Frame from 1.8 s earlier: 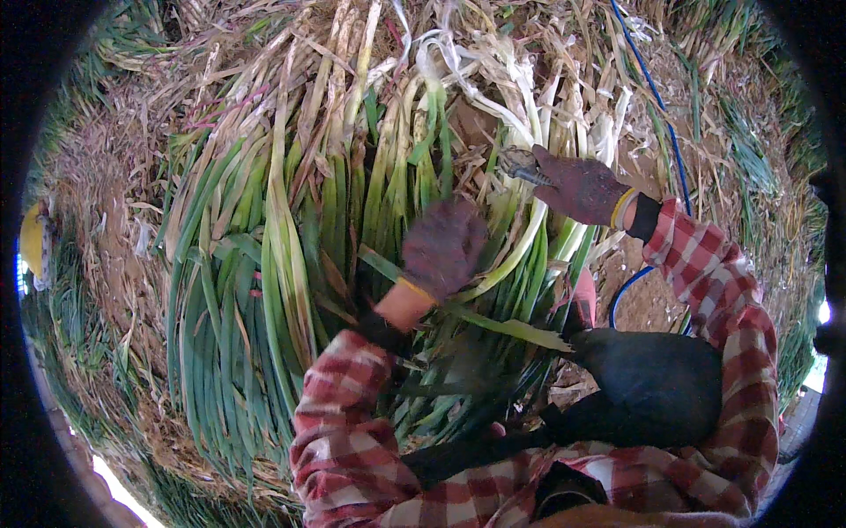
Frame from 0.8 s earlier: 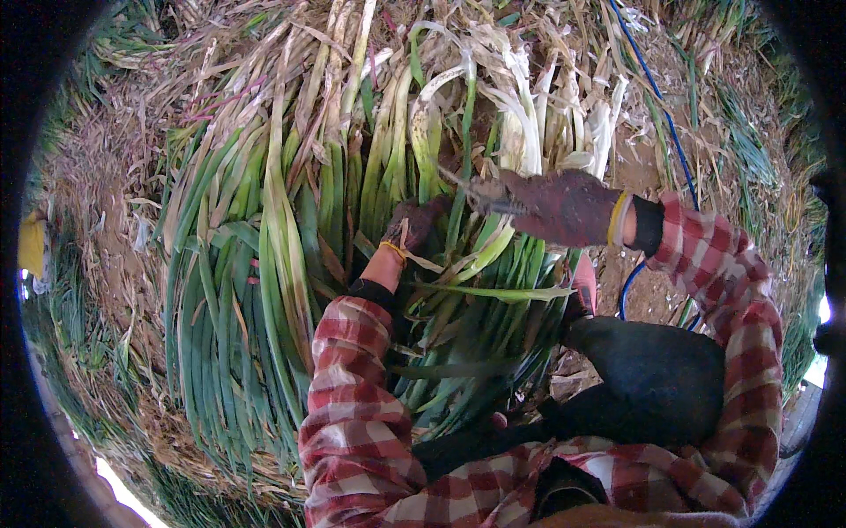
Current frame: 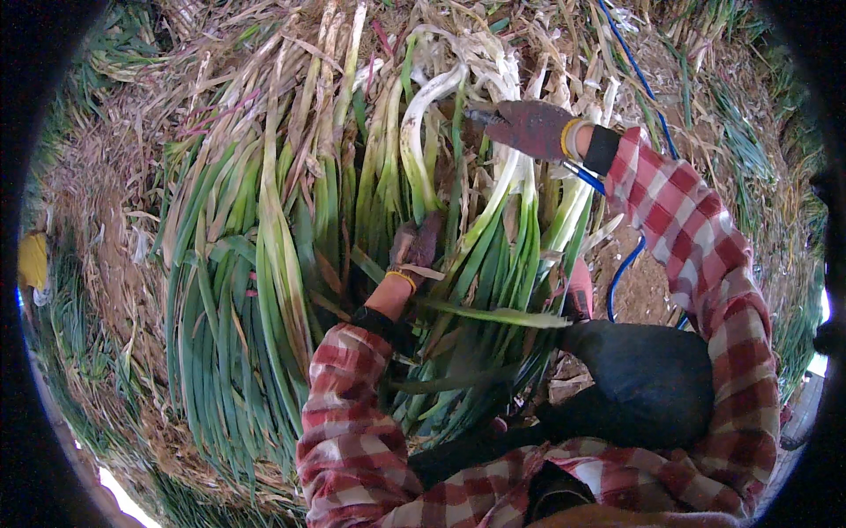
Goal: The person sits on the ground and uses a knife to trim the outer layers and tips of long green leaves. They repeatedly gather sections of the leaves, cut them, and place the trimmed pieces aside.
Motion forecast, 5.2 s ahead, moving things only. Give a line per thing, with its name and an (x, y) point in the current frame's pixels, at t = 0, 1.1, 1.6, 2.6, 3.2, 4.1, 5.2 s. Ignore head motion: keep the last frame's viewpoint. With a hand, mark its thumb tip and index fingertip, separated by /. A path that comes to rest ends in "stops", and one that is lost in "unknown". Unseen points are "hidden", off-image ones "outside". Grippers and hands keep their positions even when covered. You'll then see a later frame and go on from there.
metal trimming tool with thin tip: (481, 115) (463, 149) (464, 167) (447, 124) (441, 101) (427, 90) (434, 77)
green onion with curved stalk: (422, 193) (489, 225) stops
small bunch of green onions: (379, 193) (379, 193) (371, 178) (399, 189) (388, 200) (385, 206) (410, 202)
left hand: (434, 227)/(429, 220) (488, 260)/(468, 252) (370, 190)/(351, 171) (413, 220)/(385, 211) (392, 235)/(379, 222) (396, 225)/(368, 228) (417, 246)/(397, 232)
right hand: (482, 136)/(497, 126) (490, 176)/(487, 135) (490, 191)/(484, 149) (462, 148)/(458, 119) (459, 126)/(464, 108) (436, 109)/(450, 101) (438, 93)/(451, 84)

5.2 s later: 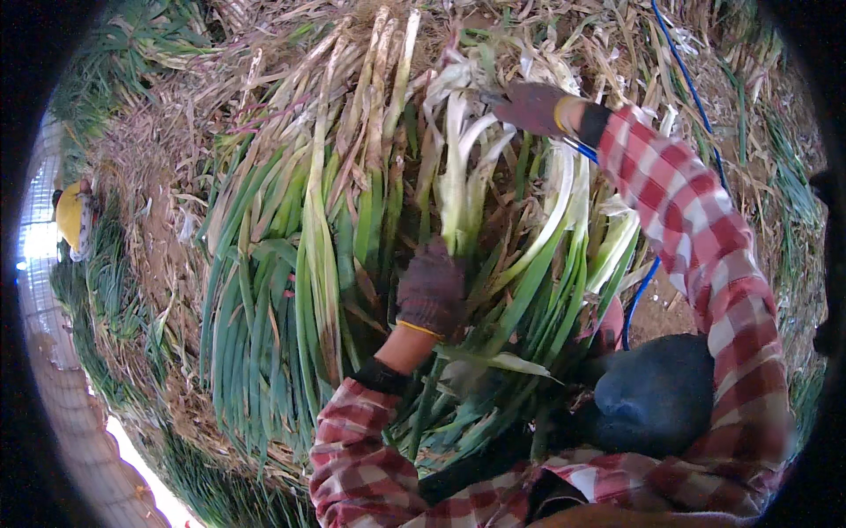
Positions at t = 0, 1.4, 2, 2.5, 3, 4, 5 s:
metal trimming tool with thin tip: (492, 96) (511, 171) (499, 288) (457, 106) (491, 240) (472, 136) (486, 251)
long pale green onion stalks: (373, 191) (446, 236) (423, 262) (424, 249) (422, 257) (469, 254) (421, 236)
left hand: (459, 266)/(442, 250) (463, 267)/(435, 248) (430, 280)/(415, 266) (433, 282)/(418, 272) (430, 277)/(413, 262) (477, 303)/(458, 273) (456, 263)/(410, 255)
right hand: (495, 114)/(509, 104) (537, 194)/(532, 150) (546, 310)/(524, 258) (475, 132)/(476, 100) (537, 266)/(510, 215) (502, 162)/(495, 120) (537, 274)/(507, 220)

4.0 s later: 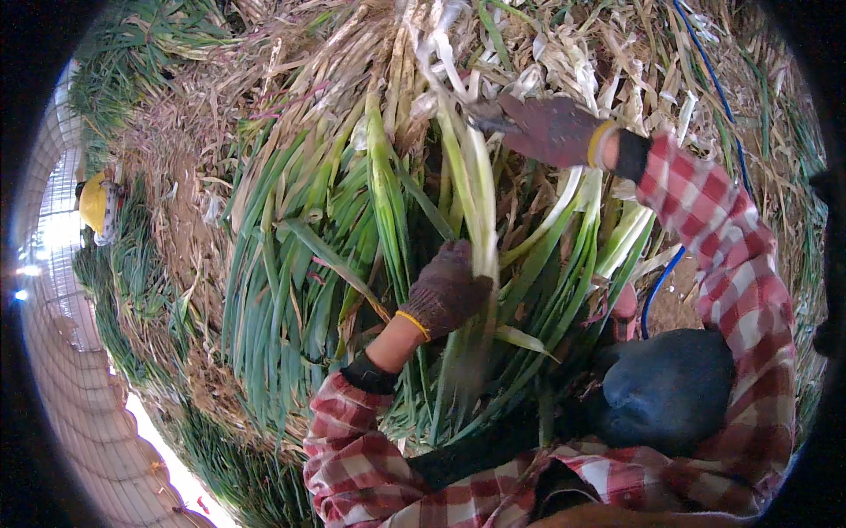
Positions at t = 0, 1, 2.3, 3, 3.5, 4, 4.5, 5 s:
metal trimming tool with thin tip: (485, 116) (494, 228) (494, 248) (418, 98) (449, 150) (482, 168) (454, 171) (459, 182)
long pale green onion stalks: (481, 231) (435, 211) (410, 214) (419, 218) (523, 258) (546, 250) stops
green onion with loose pale skin: hidden hidden hidden hidden (383, 181) (399, 184) (392, 208) (390, 209)
left hand: (488, 281)/(471, 251) (470, 240)/(425, 232) (445, 240)/(437, 223) (449, 241)/(444, 226) (534, 307)/(509, 270) (411, 206)/(387, 195) (404, 228)/(400, 218) (398, 223)/(407, 218)
right hand: (515, 141)/(509, 100) (545, 253)/(516, 198) (549, 279)/(529, 215) (443, 128)/(436, 99) (489, 174)/(475, 125) (522, 200)/(507, 146) (491, 201)/(475, 153) (497, 211)/(489, 172)

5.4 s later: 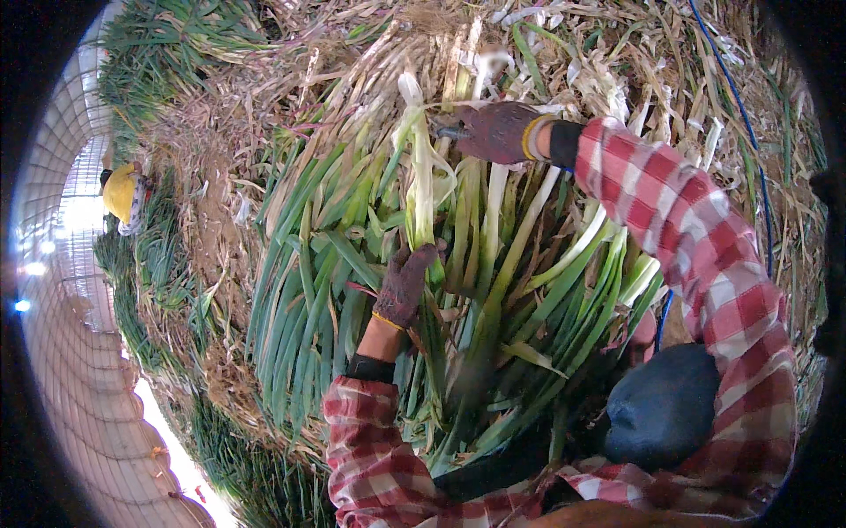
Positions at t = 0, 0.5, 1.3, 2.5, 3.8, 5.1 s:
metal trimming tool with thin tip: (447, 125) (442, 112) (546, 201) (471, 245) (473, 121) (486, 233)
green onion with loose pale skin: (422, 231) (426, 231) (592, 278) (544, 333) (544, 333) hidden
leafy green onion: hidden hidden hidden (414, 201) (437, 184) (554, 306)
left hand: (428, 247)/(442, 246) (437, 264)/(435, 258) (580, 340)/(571, 330) (442, 245)/(430, 230) (459, 219)/(436, 186) (552, 352)/(551, 308)
right hand: (467, 152)/(467, 123) (456, 134)/(463, 109) (582, 230)/(568, 178) (502, 277)/(498, 222) (487, 143)/(498, 108) (521, 264)/(506, 204)

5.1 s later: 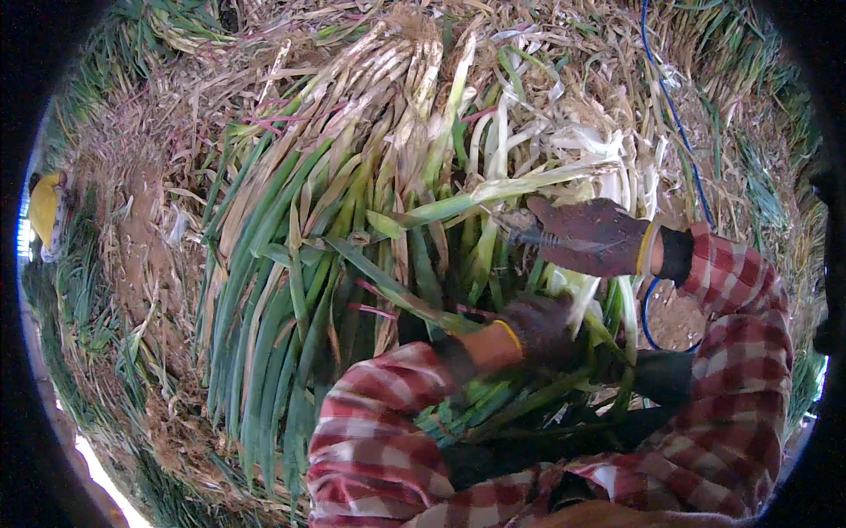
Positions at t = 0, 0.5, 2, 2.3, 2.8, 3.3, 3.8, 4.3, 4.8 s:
metal trimming tool with thin tip: (520, 227) (589, 244) (559, 204) (568, 223) (534, 275) (502, 171) (499, 152) (514, 119) (532, 257)
leafy green onion: (576, 293) (548, 258) (548, 258) (548, 258) (548, 258) (548, 258) (548, 258) (548, 258) hidden
thick green onion with roots: (434, 165) (434, 165) (478, 217) (472, 205) (438, 225) (437, 229) (438, 226) (448, 218) (440, 222)
left hand: (566, 341)/(553, 303) (519, 236)/(465, 204) (481, 258)/(451, 229) (480, 231)/(452, 214) (440, 263)/(415, 230) (437, 263)/(417, 223) (445, 271)/(416, 230) (453, 271)/(425, 228) (449, 271)/(418, 224)
right hand: (556, 254)/(540, 199) (612, 276)/(608, 221) (587, 235)/(578, 184) (596, 251)/(587, 201) (567, 302)/(551, 250) (516, 195)/(523, 175) (512, 176)/(518, 159) (517, 136)/(533, 138) (558, 283)/(560, 255)

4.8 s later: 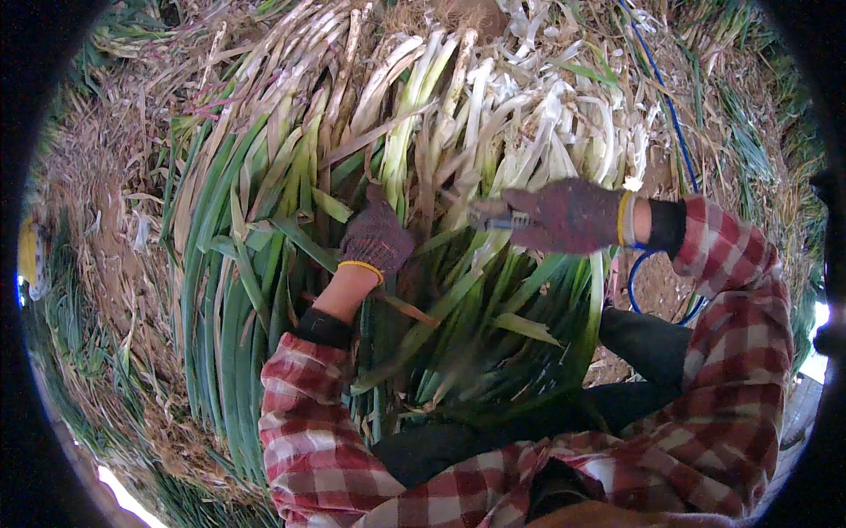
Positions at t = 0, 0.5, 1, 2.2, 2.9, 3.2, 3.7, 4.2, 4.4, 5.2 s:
metal trimming tool with thin tip: (492, 214) (499, 152) (487, 79) (509, 137) (479, 182) (459, 189) (464, 75) (447, 86) (484, 104) (541, 191)
thick green onion with roots: (394, 182) (403, 163) (399, 161) (433, 156) (504, 210) stops
green onion with yellow-green stalk: hidden hidden hidden (458, 74) (401, 134) (395, 126) (399, 122) (384, 131) (409, 154) (499, 219)
left hand: (408, 234)/(371, 187) (401, 231)/(383, 175) (409, 213)/(411, 194) (442, 220)/(448, 190) (375, 167)/(366, 141) (378, 157)/(373, 134) (380, 173)/(375, 136) (385, 185)/(375, 141) (409, 216)/(394, 173) (476, 240)/(461, 219)
right hand: (522, 241)/(524, 209) (513, 176)/(519, 154) (493, 104)/(503, 82) (538, 163)/(533, 117) (511, 209)/(504, 161) (490, 212)/(483, 165) (472, 95)/(486, 79) (480, 106)/(489, 80) (514, 127)/(513, 91) (568, 220)/(563, 174)

